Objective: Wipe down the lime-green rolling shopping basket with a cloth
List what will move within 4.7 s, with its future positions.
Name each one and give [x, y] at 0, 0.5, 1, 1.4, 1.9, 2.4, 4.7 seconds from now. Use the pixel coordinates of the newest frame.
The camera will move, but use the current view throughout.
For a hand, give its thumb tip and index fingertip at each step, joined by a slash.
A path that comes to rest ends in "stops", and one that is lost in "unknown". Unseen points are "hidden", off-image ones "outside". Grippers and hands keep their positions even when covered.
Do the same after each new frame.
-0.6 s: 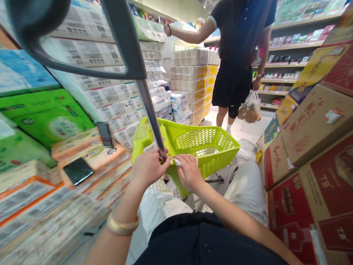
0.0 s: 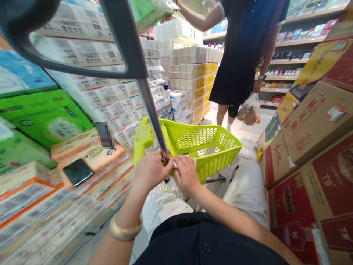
lime-green rolling shopping basket: [189, 152] [190, 153] [190, 153] [191, 152] [191, 151] [193, 152] [191, 143]
small white cloth: [175, 164] [188, 160] [192, 160] [179, 162] [178, 161] [197, 159] [183, 161]
left hand: [172, 158]/[167, 160] [173, 158]/[169, 158] [173, 158]/[168, 159] [174, 157]/[169, 158] [173, 155]/[169, 157] [173, 156]/[170, 154] [108, 156]/[110, 146]
right hand: [177, 168]/[171, 160] [188, 163]/[183, 159] [192, 163]/[187, 157] [179, 167]/[173, 160] [178, 164]/[173, 158] [197, 161]/[193, 157] [181, 165]/[177, 159]

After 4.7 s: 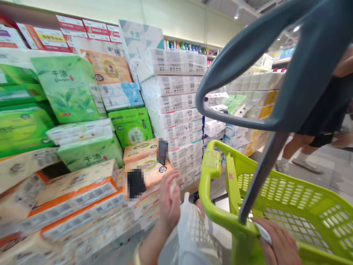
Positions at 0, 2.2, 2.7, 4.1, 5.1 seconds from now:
lime-green rolling shopping basket: [281, 206] [277, 207] [282, 213] [294, 221] [280, 205]
small white cloth: [264, 233] [243, 215] [247, 218] [269, 231] [272, 219]
left hand: [175, 187]/[178, 175] [238, 194]/[228, 180] [244, 200]/[238, 188] [244, 217]/[236, 187] [237, 190]/[228, 175]
right hand: [259, 236]/[250, 221] [244, 221]/[238, 207] [249, 230]/[245, 206] [257, 232]/[252, 204] [272, 221]/[268, 212]

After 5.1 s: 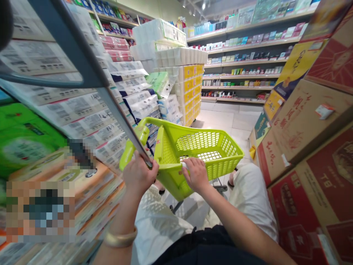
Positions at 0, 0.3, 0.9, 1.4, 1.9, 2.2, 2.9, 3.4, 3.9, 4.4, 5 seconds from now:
small white cloth: [184, 166] [167, 164] [183, 163] [181, 163] [193, 164] [188, 163] [189, 164] [201, 164] [199, 163] [206, 163] [202, 163]
left hand: [153, 159]/[146, 151] [154, 157]/[146, 147] [151, 156]/[129, 142] [178, 160]/[178, 151] [183, 164]/[181, 165] [179, 161]/[177, 164] [178, 160]/[176, 165] [179, 160]/[177, 165] [180, 160]/[178, 166] [179, 159]/[176, 165] [175, 156]/[173, 163]
right hand: [183, 167]/[182, 163] [164, 169]/[164, 160] [180, 169]/[181, 159] [177, 173]/[175, 162] [192, 169]/[190, 160] [191, 168]/[186, 159] [192, 168]/[186, 160] [181, 167]/[178, 161] [199, 165]/[195, 161] [208, 165]/[203, 160] [205, 166]/[200, 160]

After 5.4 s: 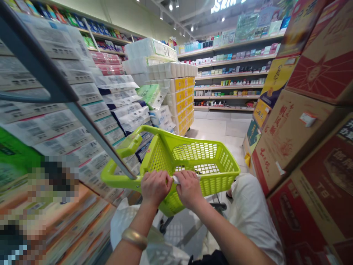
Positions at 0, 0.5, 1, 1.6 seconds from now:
small white cloth: [176, 180] [182, 179] [202, 179] [199, 181]
right hand: [178, 184]/[173, 176] [185, 181]/[180, 177] [204, 179]/[200, 178] [201, 183]/[196, 179]

